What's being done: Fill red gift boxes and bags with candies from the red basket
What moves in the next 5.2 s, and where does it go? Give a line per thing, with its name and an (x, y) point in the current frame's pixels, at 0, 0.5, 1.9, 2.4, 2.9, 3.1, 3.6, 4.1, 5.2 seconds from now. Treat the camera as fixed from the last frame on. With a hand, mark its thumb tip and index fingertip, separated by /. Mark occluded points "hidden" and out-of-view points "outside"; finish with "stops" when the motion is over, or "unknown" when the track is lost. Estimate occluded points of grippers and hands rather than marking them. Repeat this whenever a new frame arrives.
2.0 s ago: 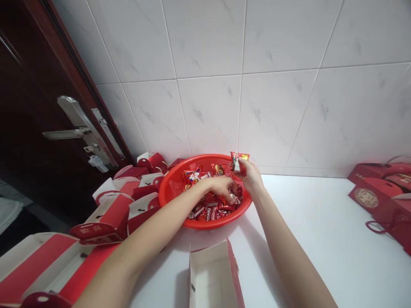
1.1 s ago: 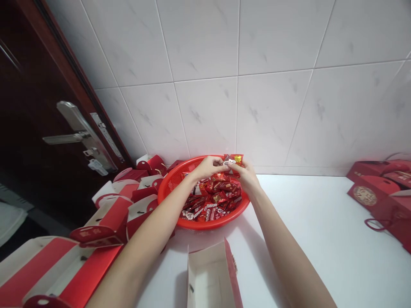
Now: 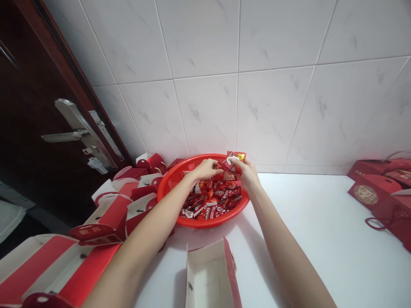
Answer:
bunch of candies with red-yellow packet: (235, 161) (235, 160) (237, 159) (234, 161) (235, 161) (237, 160) (237, 158) (232, 169) (212, 227)
left hand: (224, 173)/(221, 173) (212, 189)/(219, 190) (224, 168)/(219, 164) (225, 168)/(219, 160) (223, 165)/(227, 159) (215, 183)/(218, 183) (215, 179)/(220, 179) (215, 187)/(214, 180) (197, 281)/(203, 280)
right hand: (230, 158)/(232, 157) (230, 158)/(232, 157) (232, 157)/(234, 156) (230, 159)/(231, 158) (230, 158)/(233, 156) (232, 157)/(236, 156) (231, 157)/(235, 155) (224, 176)/(224, 166) (191, 250)/(200, 222)

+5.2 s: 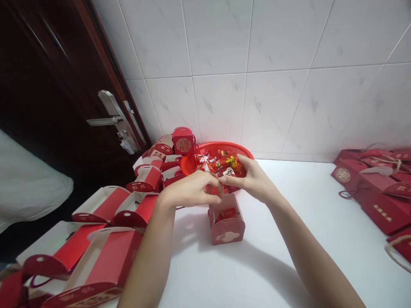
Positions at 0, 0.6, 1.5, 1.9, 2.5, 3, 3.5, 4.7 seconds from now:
red floral gift box with rope handle: (226, 220) (226, 221) (226, 218) (226, 217) (231, 210) (233, 211) (238, 216) (251, 215)
bunch of candies with red-yellow packet: (230, 169) (221, 179) (227, 217) (224, 214) (225, 205) (229, 208) hidden hidden
left hand: (220, 200)/(222, 204) (208, 217)/(216, 204) (207, 221)/(223, 207) (208, 220)/(230, 198) (223, 198)/(226, 197) (225, 206)/(229, 194) (232, 208)/(242, 203) (267, 226)/(261, 211)
right hand: (219, 178)/(222, 168) (211, 195)/(211, 177) (235, 213)/(215, 210) (238, 213)/(211, 206) (244, 203)/(233, 201) (248, 212)/(239, 213) (254, 222)/(258, 222) (257, 204)/(259, 197)

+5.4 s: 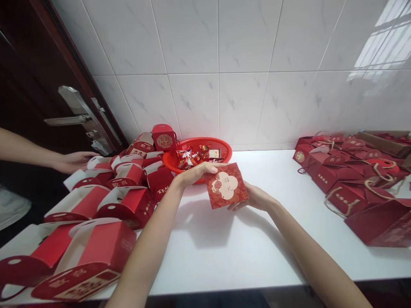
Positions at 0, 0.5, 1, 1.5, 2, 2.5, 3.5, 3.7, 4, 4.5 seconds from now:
red floral gift box with rope handle: (227, 187) (226, 191) (227, 190) (236, 188) (239, 194) (236, 193) (230, 169) (224, 152) (216, 145) (224, 161)
left hand: (218, 172)/(234, 170) (223, 174)/(226, 184) (230, 173)/(231, 180) (238, 174)/(241, 170) (239, 185)/(241, 180) (239, 181)/(239, 182) (225, 155)/(225, 145) (204, 145)/(200, 123) (188, 136)/(187, 123) (200, 140)/(206, 140)
right hand: (236, 175)/(223, 187) (236, 175)/(218, 193) (237, 173)/(221, 188) (242, 171)/(234, 176) (241, 175)/(237, 180) (239, 172)/(242, 169) (228, 122)/(227, 118) (221, 107)/(222, 101) (214, 97)/(216, 93) (226, 122)/(228, 118)

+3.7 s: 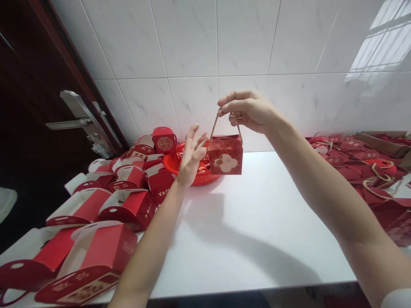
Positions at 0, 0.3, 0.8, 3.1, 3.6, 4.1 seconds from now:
red floral gift box with rope handle: (225, 155) (219, 149) (225, 164) (309, 179) stops
red double-happiness gift box: (92, 261) (92, 261) (92, 261) (89, 268) (104, 253) (207, 199)
left hand: (205, 148)/(201, 126) (189, 139)/(187, 126) (201, 143)/(206, 142) unknown
right hand: (221, 110)/(222, 105) (214, 101)/(216, 98) (226, 124)/(228, 121) (107, 284)/(75, 259) (118, 233)/(118, 226) (208, 188)/(204, 191)

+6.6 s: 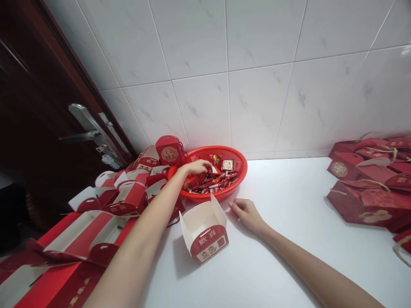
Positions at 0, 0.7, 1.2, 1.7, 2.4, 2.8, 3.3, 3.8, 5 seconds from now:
bunch of small red wrapped candies: hidden hidden hidden (218, 167) (237, 202) (239, 204) (240, 203) (241, 201) (242, 200)
left hand: (206, 174)/(212, 167) (204, 177)/(212, 180) (207, 179)/(215, 173) (219, 171)/(218, 172) (235, 202)/(231, 204) (216, 167)/(219, 169) (203, 186)/(206, 182) (211, 175)/(206, 176) (222, 168)/(220, 173)
right hand: (228, 202)/(239, 215) (229, 201)/(240, 213) (229, 202)/(241, 213) (229, 202)/(240, 214) (230, 207)/(232, 208) (228, 204)/(235, 219) (226, 211)/(230, 208) (231, 209)/(231, 203) (236, 207)/(232, 204)

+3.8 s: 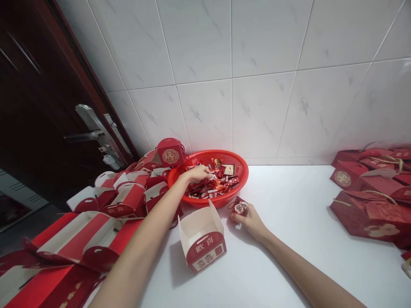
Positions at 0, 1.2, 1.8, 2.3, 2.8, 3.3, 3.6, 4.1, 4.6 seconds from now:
left hand: (211, 179)/(206, 180) (222, 173)/(220, 177) (244, 192)/(248, 194) (220, 187)/(225, 181) (219, 183)/(216, 184) (221, 183)/(223, 182) (227, 196)/(230, 184) (239, 179)/(231, 178) (230, 166)/(225, 168)
right hand: (230, 215)/(230, 209) (236, 213)/(231, 210) (235, 203)/(231, 207) (233, 205)/(231, 204) (233, 205)/(232, 207) (235, 199)/(233, 210) stops

